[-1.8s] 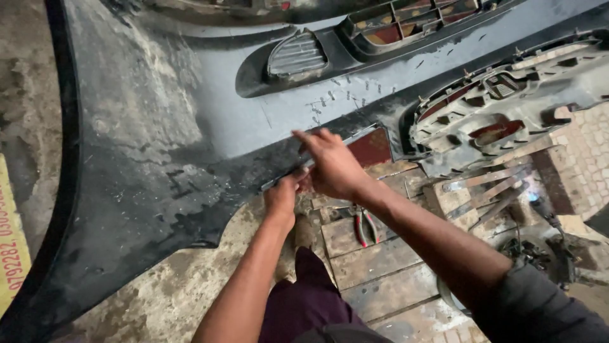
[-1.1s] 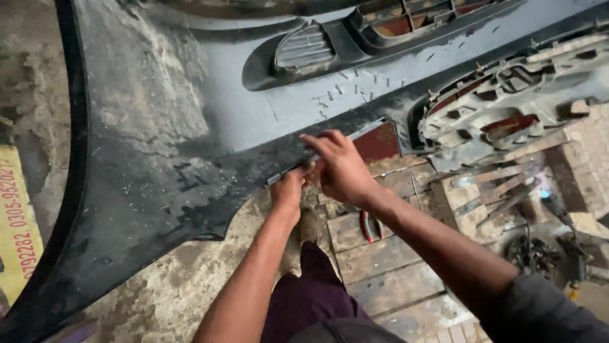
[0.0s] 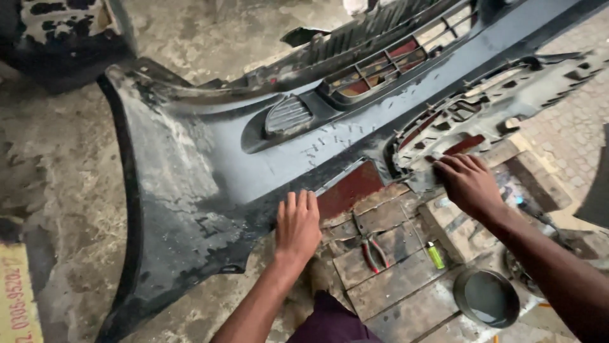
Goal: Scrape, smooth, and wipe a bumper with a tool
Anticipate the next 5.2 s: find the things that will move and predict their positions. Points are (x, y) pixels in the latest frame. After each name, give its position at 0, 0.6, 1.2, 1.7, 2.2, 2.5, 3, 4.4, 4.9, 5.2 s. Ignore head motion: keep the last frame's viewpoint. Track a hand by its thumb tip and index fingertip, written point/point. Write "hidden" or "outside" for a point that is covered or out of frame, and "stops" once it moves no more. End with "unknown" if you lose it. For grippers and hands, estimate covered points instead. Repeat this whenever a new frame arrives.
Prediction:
gray car bumper: (331, 145) (332, 148) (284, 150) (288, 131) (288, 135) (287, 136) (287, 131) (318, 93) (314, 83) (316, 78)
left hand: (310, 218)/(310, 193) (309, 204)/(309, 189) (227, 174)/(233, 159) (231, 156)/(213, 143) (231, 153)/(214, 140) (222, 146)/(204, 131) (212, 143)/(195, 131) (306, 84)/(289, 59) (295, 65)/(282, 50) (296, 61)/(283, 45)
right hand: (442, 178)/(430, 161) (458, 153)/(440, 146) (430, 83)/(430, 73) (415, 75)/(404, 64) (392, 15)/outside (381, 53)/(389, 9) (352, 36)/(374, 27) (464, 85)/(460, 106) (462, 53)/(464, 66) (469, 48)/(457, 74)

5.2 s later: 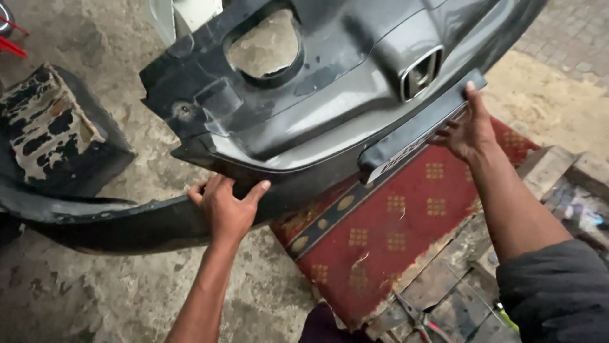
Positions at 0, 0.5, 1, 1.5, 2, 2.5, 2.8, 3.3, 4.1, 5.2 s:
gray car bumper: (297, 186) (302, 176) (315, 147) (309, 145) (301, 153) (301, 150) (301, 151) (294, 145) (294, 121) (287, 119)
left hand: (268, 185)/(246, 175) (271, 167)/(249, 168) (277, 134)/(261, 123) (277, 131)/(254, 120) (273, 162)/(242, 118) (267, 164)/(243, 115) (268, 162)/(244, 115) (261, 155)/(234, 110) (243, 148)/(237, 86) (218, 148)/(211, 88)
right hand: (470, 84)/(462, 99) (484, 80)/(471, 91) (497, 92)/(493, 110) (382, 145)/(422, 112) (379, 174)/(406, 131) (379, 174)/(409, 127) (380, 180)/(406, 130) (381, 172)/(406, 121) (379, 143)/(398, 91) (373, 143)/(397, 88)

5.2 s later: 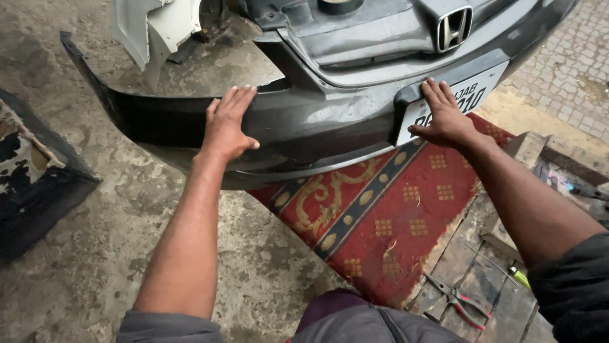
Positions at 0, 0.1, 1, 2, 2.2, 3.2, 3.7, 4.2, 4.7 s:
gray car bumper: (328, 116) (329, 117) (328, 115) (331, 120) (337, 131) (403, 156) (418, 168) (407, 179) (407, 174)
left hand: (258, 150)/(254, 90) (259, 144)/(254, 91) (231, 125)/(253, 89) (262, 110)/(258, 96) (285, 122)/(271, 111) (379, 164)/(347, 161) (374, 191)/(355, 159) (349, 205)/(333, 175) (345, 207)/(335, 177)
right hand: (409, 133)/(424, 85) (409, 134)/(425, 86) (407, 133)/(424, 85) (402, 125)/(436, 93) (424, 116)/(423, 128) (495, 98)/(464, 116) (470, 173)/(462, 169) (514, 246)/(517, 242) (546, 244)/(555, 253)

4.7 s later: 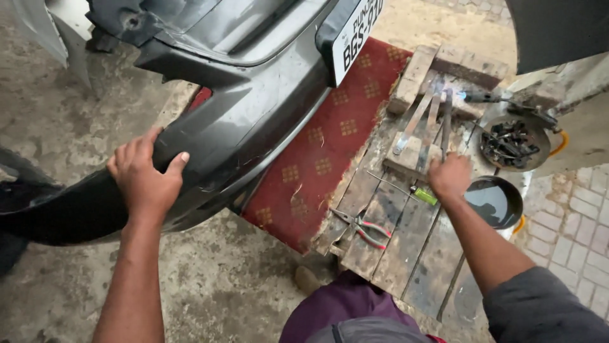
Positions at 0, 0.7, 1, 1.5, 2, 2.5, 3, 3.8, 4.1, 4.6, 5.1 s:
gray car bumper: (249, 112) (246, 109) (229, 127) (191, 152) (188, 157) stops
long dark metal file: (446, 126) (447, 119) (332, 144) (241, 192) (232, 187) (221, 179) stops
left hand: (184, 157)/(160, 129) (181, 158)/(158, 131) (171, 166)/(153, 129) (137, 173)/(129, 144) (135, 172)/(125, 143) stops
right hand: (434, 157)/(446, 164) (441, 147)/(442, 144) (338, 181)/(339, 178) (241, 234)/(243, 234) (233, 221)/(234, 237) (223, 213)/(229, 227) stops

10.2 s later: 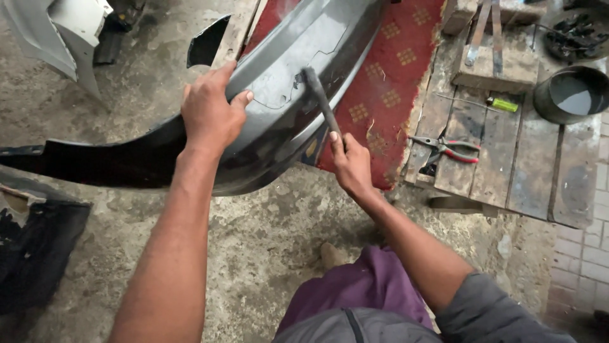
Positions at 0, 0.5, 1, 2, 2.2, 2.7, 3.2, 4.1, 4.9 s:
long dark metal file: (323, 102) (321, 105) (316, 109) (314, 108) (326, 101) (313, 108) (311, 117) stops
right hand: (334, 133)/(341, 155) (330, 136)/(339, 155) (325, 141)/(328, 161) (323, 143)/(327, 162) (331, 134)/(337, 157) (324, 139)/(329, 160) (324, 146)/(330, 165) (327, 143)/(338, 162) (319, 145)/(327, 161)

